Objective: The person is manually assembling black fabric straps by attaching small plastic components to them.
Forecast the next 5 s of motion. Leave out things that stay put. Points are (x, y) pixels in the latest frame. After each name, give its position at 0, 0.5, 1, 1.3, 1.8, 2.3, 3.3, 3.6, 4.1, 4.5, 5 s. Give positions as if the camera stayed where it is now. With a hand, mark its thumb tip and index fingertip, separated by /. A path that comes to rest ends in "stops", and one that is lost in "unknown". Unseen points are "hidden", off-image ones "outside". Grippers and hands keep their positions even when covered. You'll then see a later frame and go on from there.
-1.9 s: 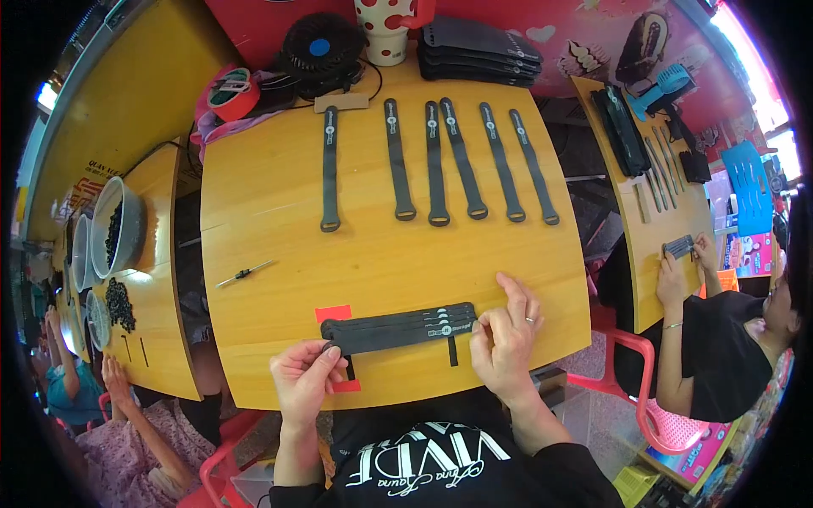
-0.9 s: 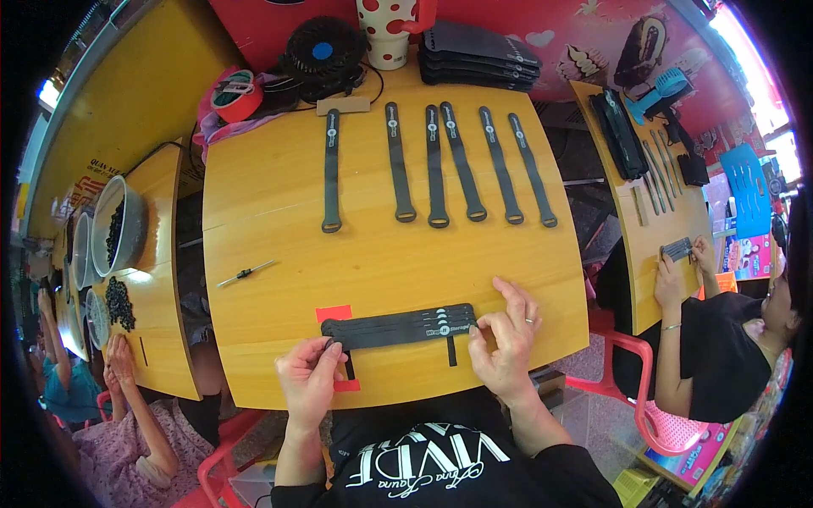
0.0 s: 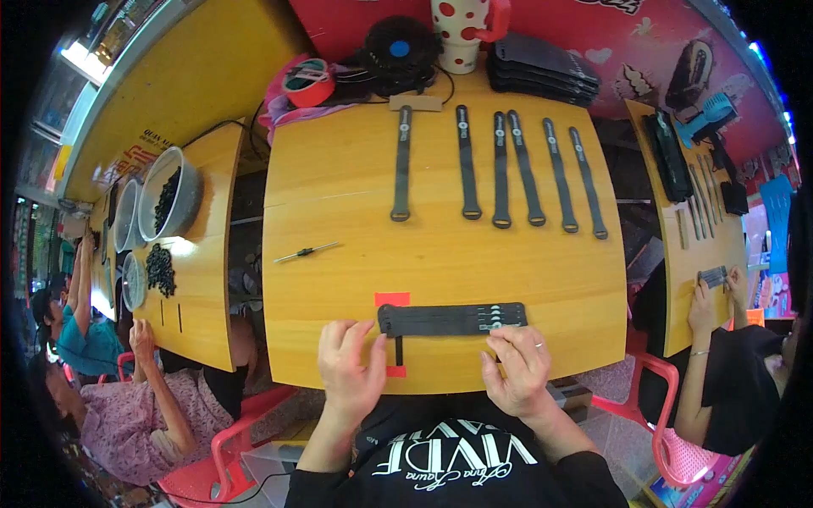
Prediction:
left hand: (377, 339)/(369, 326) (382, 334)/(372, 329) (395, 337)/(382, 315) (395, 337)/(384, 318) (393, 340)/(394, 336) (390, 335)/(386, 320) (377, 328)/(380, 320) (377, 324)/(383, 318) (370, 323)/(371, 319) stops
right hand: (486, 355)/(490, 343) (541, 329)/(546, 319) (464, 350)/(462, 336) (425, 349)/(421, 327) (419, 341)/(398, 316) (416, 335)/(400, 311) (405, 333)/(398, 323) (398, 335)/(395, 325) (392, 339)/(394, 327) (402, 333)/(393, 317) (398, 331)/(396, 324)

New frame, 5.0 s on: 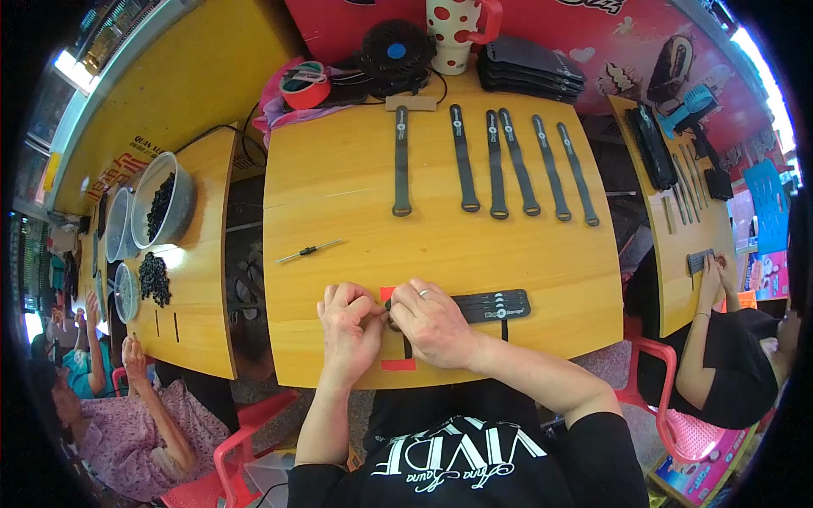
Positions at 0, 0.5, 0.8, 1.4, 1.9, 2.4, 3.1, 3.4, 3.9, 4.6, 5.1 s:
black fabric strap with white logo: (467, 319) (456, 341) (487, 336) (680, 364) (485, 453) (488, 360) (491, 294) stops
left hand: (380, 318)/(379, 314) (396, 326)/(397, 312) (417, 343)/(433, 314) (422, 334)/(433, 309) (465, 397)/(465, 383) (404, 345)/(400, 337) (389, 333)/(384, 326) stops
right hand: (405, 326)/(402, 319) (472, 347)/(477, 348) (469, 337)/(472, 339) (705, 338)/(698, 342) (486, 393)/(484, 389) (529, 334)/(531, 322) (528, 322)/(525, 316) (529, 321)/(531, 319) (526, 320)/(532, 321) (525, 318)/(531, 319) (527, 314)/(533, 317)

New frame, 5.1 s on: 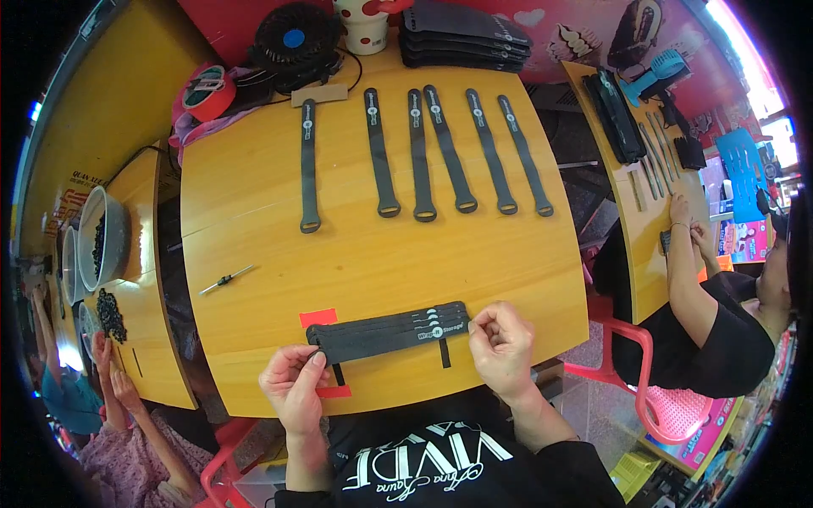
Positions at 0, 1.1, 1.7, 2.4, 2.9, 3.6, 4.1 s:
right hand: (474, 322)/(479, 327) (472, 322)/(477, 330) (472, 325)/(479, 330) (465, 333)/(464, 324) stops

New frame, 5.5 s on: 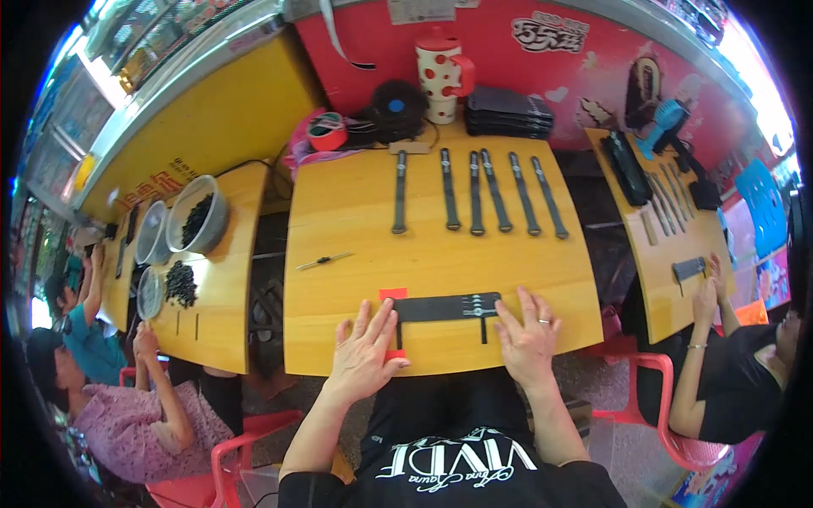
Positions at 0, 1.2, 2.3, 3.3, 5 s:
black fabric strap with white logo: (400, 192) (441, 330) (449, 319) stops
left hand: (407, 362)/(390, 317) (407, 356)/(397, 356) (390, 330)/(387, 324) unknown
right hand: (496, 331)/(499, 308) (464, 392)/(458, 356) (508, 326)/(507, 318) stops

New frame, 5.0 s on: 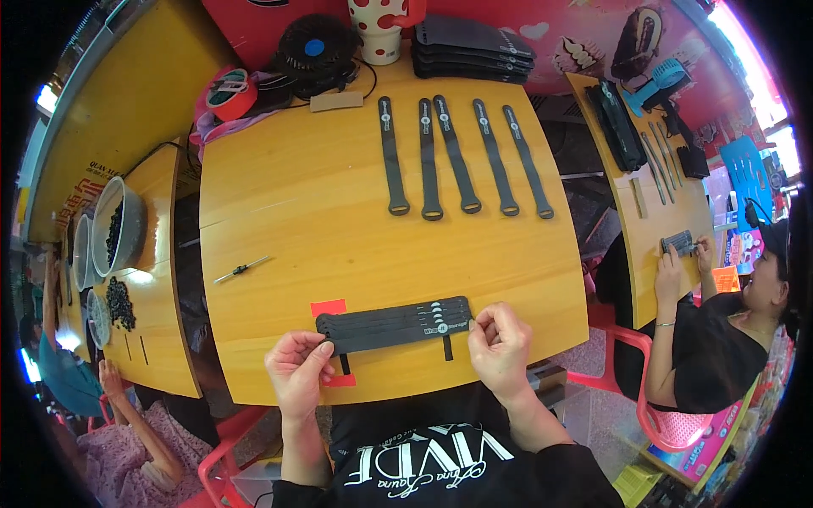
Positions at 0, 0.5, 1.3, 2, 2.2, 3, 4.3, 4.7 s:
left hand: (327, 343)/(321, 338) (334, 341)/(330, 339) (337, 340)/(325, 335) (333, 339)/(321, 337) (333, 339)/(323, 342) (360, 348)/(362, 335) (351, 296)/(338, 281) (393, 200)/(374, 203)

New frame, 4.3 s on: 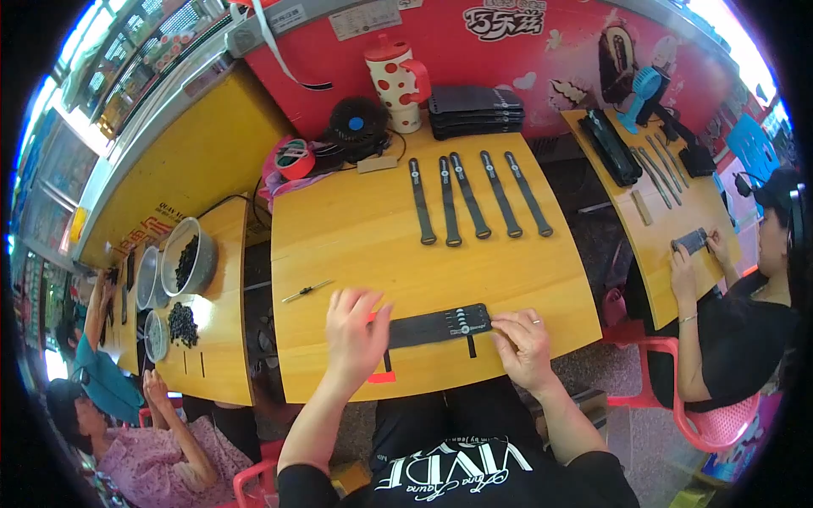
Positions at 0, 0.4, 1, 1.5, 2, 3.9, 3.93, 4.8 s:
black fabric strap with white logo: (420, 201) (423, 197) (444, 376) (439, 363) (431, 347) stops
left hand: (389, 307)/(379, 296) (422, 238)/(408, 242) (412, 390)/(411, 388) (389, 375)/(390, 367) (372, 359)/(373, 356) (370, 360)/(371, 356) (370, 360)/(371, 356) (377, 357)/(373, 359)
right hand: (493, 337)/(494, 325) (489, 337)/(491, 328) (462, 391)/(453, 363) (501, 354)/(499, 348) (496, 342)/(495, 333) (493, 336)/(498, 338) (493, 336)/(498, 338) (499, 337)/(505, 336)

